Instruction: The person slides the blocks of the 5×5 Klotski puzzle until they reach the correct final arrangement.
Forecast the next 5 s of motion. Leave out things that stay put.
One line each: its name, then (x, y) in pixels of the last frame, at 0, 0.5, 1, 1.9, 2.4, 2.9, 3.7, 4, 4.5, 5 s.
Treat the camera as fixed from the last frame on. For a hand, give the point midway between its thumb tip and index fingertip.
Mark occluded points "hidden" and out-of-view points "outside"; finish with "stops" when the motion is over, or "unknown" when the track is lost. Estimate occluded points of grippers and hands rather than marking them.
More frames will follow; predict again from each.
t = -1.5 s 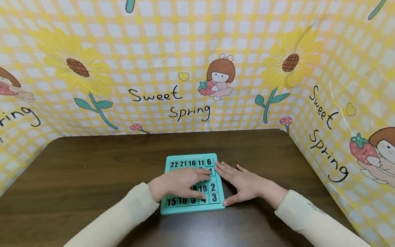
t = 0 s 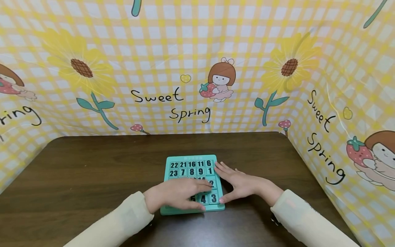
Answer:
teal number tile 3: (214, 198) (214, 198) (214, 198) (212, 188) stops
teal number tile 4: (203, 199) (203, 199) (203, 199) (203, 199) (203, 199) (203, 200) (212, 198) stops
teal number tile 5: (193, 200) (193, 200) (193, 200) (193, 200) hidden hidden hidden hidden (194, 200) (203, 200)
left hand: (203, 196) (201, 191) (202, 207) (201, 201) (193, 205) (192, 210) (200, 210) (191, 207) (186, 211) (195, 211)

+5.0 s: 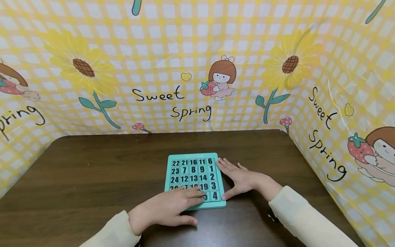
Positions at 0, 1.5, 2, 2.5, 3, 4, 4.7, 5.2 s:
teal number tile 15: hidden hidden hidden (174, 199) (181, 199) stops
teal number tile 20: (174, 188) (174, 188) (174, 188) (174, 188) (174, 188) (174, 187) (173, 198) (173, 199)
left hand: (196, 208) (187, 208) (180, 207) (164, 214) (170, 217) (168, 196) (165, 206) (167, 194)

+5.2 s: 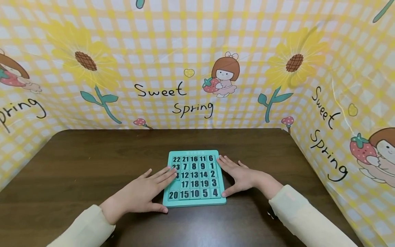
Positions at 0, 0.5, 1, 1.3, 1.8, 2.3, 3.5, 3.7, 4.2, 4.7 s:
teal number tile 24: (175, 176) (175, 177) (175, 184) stops
teal number tile 23: (176, 167) (176, 167) (176, 167) (176, 167) (176, 167) (176, 168) (176, 176) stops
teal number tile 22: (177, 159) (177, 159) (177, 159) (177, 159) (177, 159) (177, 159) (177, 159) (177, 161) (176, 167) hidden
left hand: (168, 190) (170, 190) (168, 196) (168, 197) (170, 185) (170, 186) (172, 173) unknown

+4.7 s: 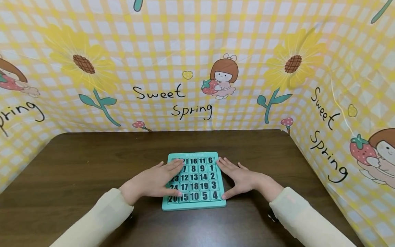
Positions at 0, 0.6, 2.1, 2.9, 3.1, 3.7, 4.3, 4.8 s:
teal number tile 21: (185, 161) (183, 161) (176, 162) stops
teal number tile 16: (194, 161) (194, 161) hidden (185, 161) stops
teal number tile 11: (202, 161) (202, 161) (202, 161) (202, 161) (202, 161) (199, 161) (194, 161) (193, 161)

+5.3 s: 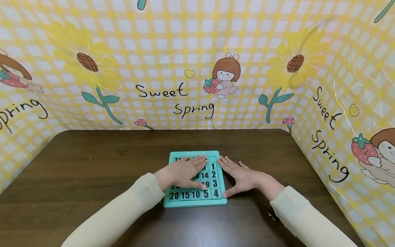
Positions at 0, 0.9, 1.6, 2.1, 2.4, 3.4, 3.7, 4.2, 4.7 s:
teal number tile 1: (213, 167) (213, 166) (212, 159) stops
teal number tile 2: (214, 175) (214, 175) (214, 175) (213, 174) (213, 170) (213, 166) stops
teal number tile 3: (215, 183) (215, 183) (215, 183) (215, 183) (215, 183) (215, 184) (214, 182) (213, 174) (214, 175)
left hand: (201, 173) (205, 181) (208, 180) (204, 187) (204, 183) (206, 199) (207, 197) (206, 188) (207, 206)

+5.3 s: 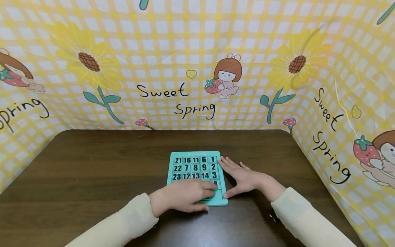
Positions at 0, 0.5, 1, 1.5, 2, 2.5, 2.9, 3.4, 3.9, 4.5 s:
teal number tile 5: hidden (206, 194) (208, 194) (216, 194) stops
teal number tile 10: hidden hidden hidden hidden (197, 195) (199, 195) (206, 195) stops
teal number tile 15: hidden hidden hidden hidden hidden hidden hidden (186, 196) (191, 196) (196, 195)
left hand: (206, 200) (198, 205) (197, 206) (205, 206) (190, 205) (190, 205) (196, 205) (177, 204) stops

